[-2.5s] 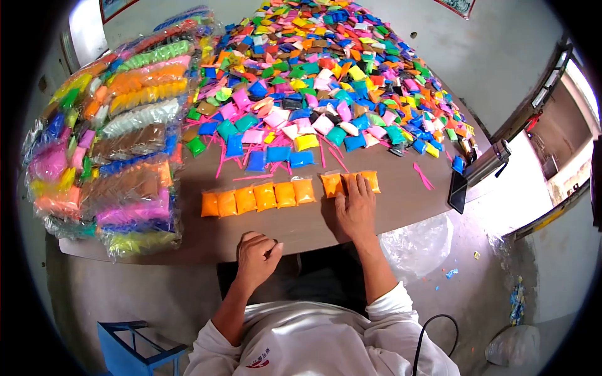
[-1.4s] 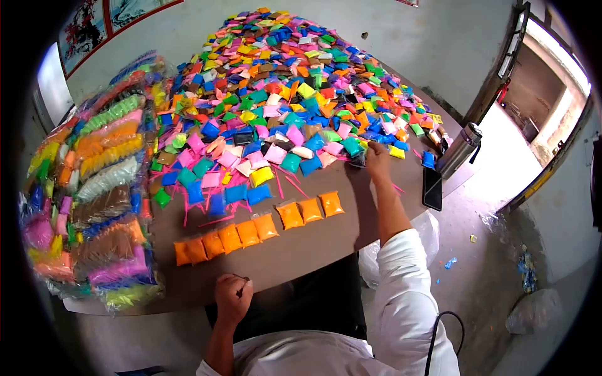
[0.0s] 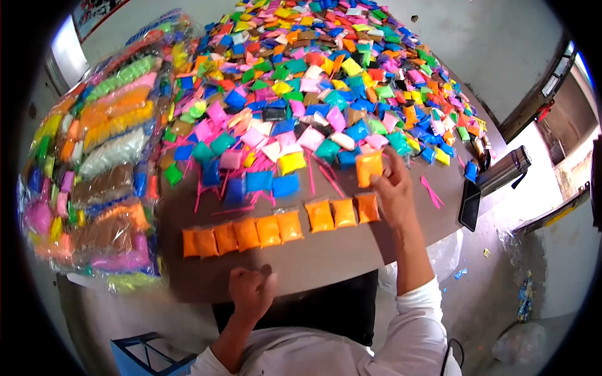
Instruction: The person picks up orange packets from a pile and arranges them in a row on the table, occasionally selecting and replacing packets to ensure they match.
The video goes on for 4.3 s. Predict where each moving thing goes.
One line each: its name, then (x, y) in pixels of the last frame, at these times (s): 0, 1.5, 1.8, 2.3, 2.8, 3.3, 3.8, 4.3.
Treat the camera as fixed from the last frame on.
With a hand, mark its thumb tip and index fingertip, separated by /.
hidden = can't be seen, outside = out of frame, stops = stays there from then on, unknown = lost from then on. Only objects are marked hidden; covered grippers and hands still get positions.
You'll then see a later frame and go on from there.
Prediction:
orange packet: (369, 168) (266, 275) (266, 277) (271, 278) (272, 277) (406, 208) (384, 204) (370, 206)
orange packet: (367, 208) (367, 208) (367, 208) (367, 208) (367, 208) (367, 208) (367, 208) (353, 211)
left hand: (272, 275)/(261, 288) (271, 291)/(268, 284) (268, 288)/(266, 282) stops
right hand: (371, 171)/(379, 148) (261, 273)/(257, 265) (263, 269)/(257, 262) (262, 269)/(256, 262) (271, 277)/(265, 270) (406, 202)/(405, 194) (387, 199)/(392, 187) (372, 202)/(377, 187)

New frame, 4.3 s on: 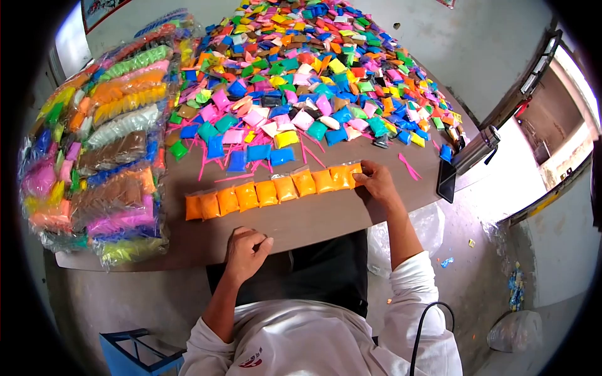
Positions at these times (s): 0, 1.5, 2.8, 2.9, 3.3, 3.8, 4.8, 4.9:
orange packet: hidden (387, 102) (270, 223) (268, 225) (270, 224) (270, 228) (372, 171) (371, 172)
right hand: (356, 172)/(360, 161) (385, 102)/(392, 100) (285, 231)/(265, 217) (284, 234)/(266, 217) (271, 223)/(265, 216) (265, 228)/(258, 222) (369, 166)/(369, 164) (371, 165)/(371, 163)

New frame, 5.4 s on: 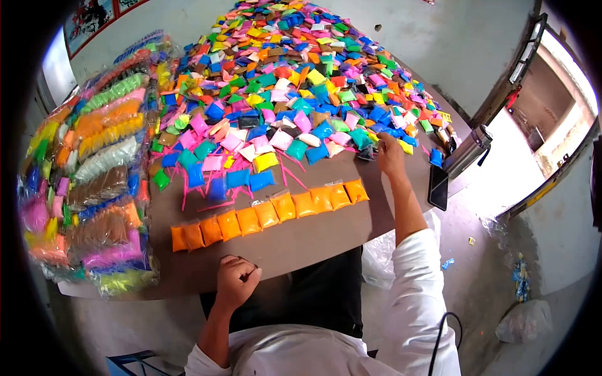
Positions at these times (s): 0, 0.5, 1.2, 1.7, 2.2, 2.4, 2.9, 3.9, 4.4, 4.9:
orange packet: hidden (372, 124) (373, 117) (353, 160) (256, 255) (249, 259) (252, 259) (255, 254) (253, 255) (261, 250)
left hand: (259, 270)/(253, 274) (260, 265)/(254, 272) (257, 259)/(249, 272) (260, 260)/(253, 270) (257, 268)/(249, 271) (252, 269)/(250, 264) (260, 271)/(255, 265) (251, 264)/(250, 269) (251, 265)/(252, 267) (245, 261)/(251, 272)
right hand: (379, 138)/(379, 130) (380, 126)/(381, 129) (378, 117)/(377, 113) (359, 148)/(349, 146) (255, 252)/(250, 246) (252, 251)/(248, 252) (247, 255)/(245, 250) (254, 254)/(251, 252) (258, 244)/(252, 237) (269, 252)/(265, 241)

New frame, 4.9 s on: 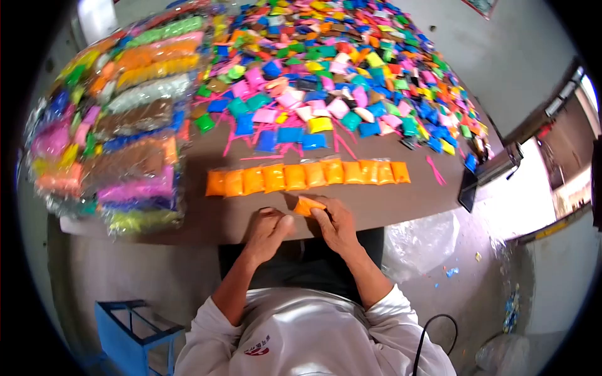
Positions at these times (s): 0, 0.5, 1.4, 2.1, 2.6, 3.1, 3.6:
orange packet: (309, 207) (426, 173) hidden (412, 174) stops
left hand: (289, 215)/(289, 228) (300, 226)/(289, 229) stops
right hand: (314, 211)/(312, 199) (433, 163)/(427, 165) (401, 166)/(406, 163) (366, 162)/(370, 157) (334, 167)/(337, 160) (296, 175)/(298, 164) (257, 183)/(259, 173)

